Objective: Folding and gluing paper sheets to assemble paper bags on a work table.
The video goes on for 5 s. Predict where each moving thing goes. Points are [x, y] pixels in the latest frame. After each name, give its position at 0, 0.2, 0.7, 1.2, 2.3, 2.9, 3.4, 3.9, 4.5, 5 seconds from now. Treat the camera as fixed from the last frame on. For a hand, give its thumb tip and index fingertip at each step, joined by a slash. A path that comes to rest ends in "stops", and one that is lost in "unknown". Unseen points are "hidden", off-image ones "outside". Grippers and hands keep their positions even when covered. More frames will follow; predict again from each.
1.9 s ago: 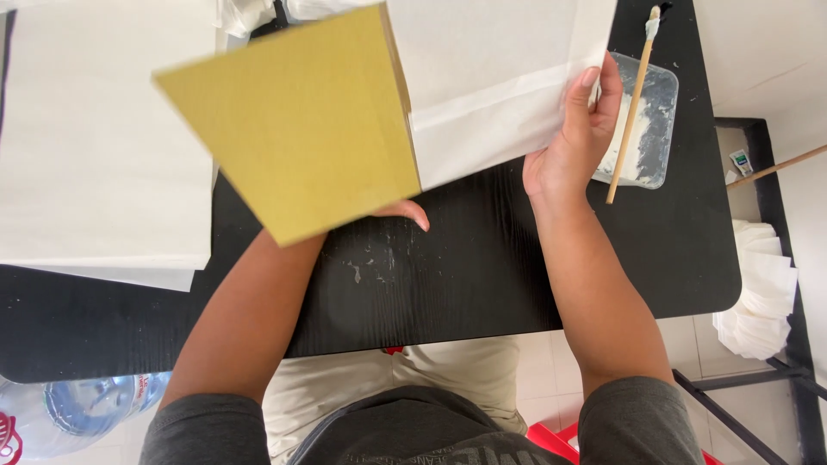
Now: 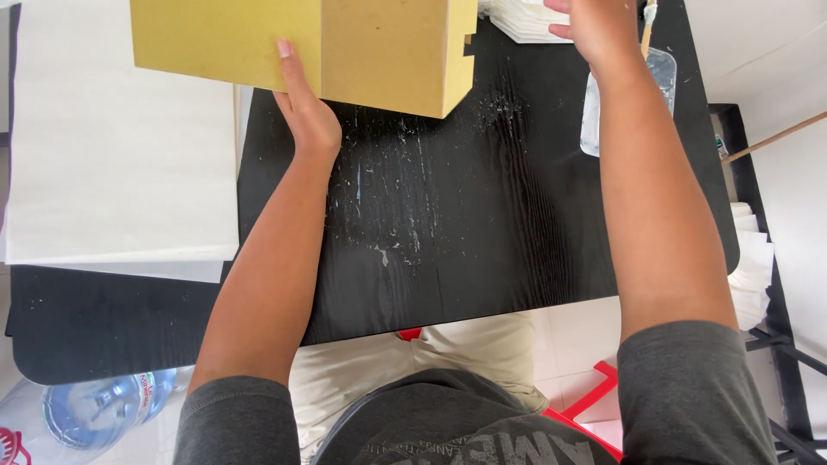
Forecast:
yellow cardboard template: [310, 45] [312, 44] [322, 45] [324, 46] [322, 28] [470, 50] [420, 147] [417, 171] [414, 176] [404, 189]
white paper bag: [536, 6] [532, 2] [542, 8] [526, 6] outside stops
left hand: [281, 50]/[279, 46] [283, 47]/[276, 45] [296, 42]/[291, 23] [297, 43]/[291, 24] [290, 48]/[284, 46] [420, 142]/[424, 108] [237, 245]/[191, 159] [185, 237]/[157, 188] [161, 201]/[132, 171] [165, 169]/[134, 150]
right hand: outside outside outside outside/[556, 9] [498, 49]/[542, 7] [559, 55]/[545, 47] [489, 85]/[483, 72] [473, 101]/[462, 88] [466, 107]/[455, 91] [467, 112]/[507, 58]

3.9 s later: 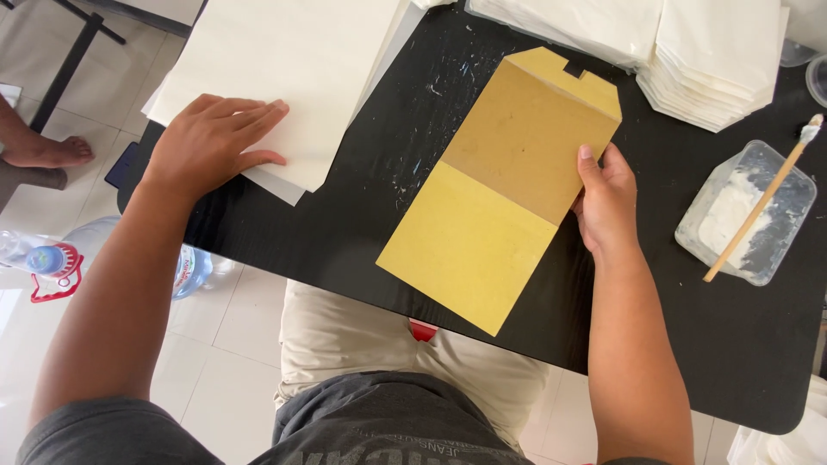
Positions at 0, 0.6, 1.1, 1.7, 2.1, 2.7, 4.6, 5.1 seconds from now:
yellow cardboard template: [501, 187] [497, 191] [483, 198] stops
white paper sheet: [278, 67] [278, 48] [279, 44] [263, 24] [284, 36] [228, 4] [618, 150] [566, 128]
left hand: [282, 157]/[281, 107] [280, 119]/[272, 84] [295, 94]/[282, 68] [285, 99]/[293, 107] [268, 88]/[274, 94] [194, 122]/[213, 119] [462, 61]/[405, 96] [467, 49]/[421, 69]
right hand: [585, 145]/[579, 130] [576, 148]/[572, 130] [574, 153]/[638, 119] outside outside unknown

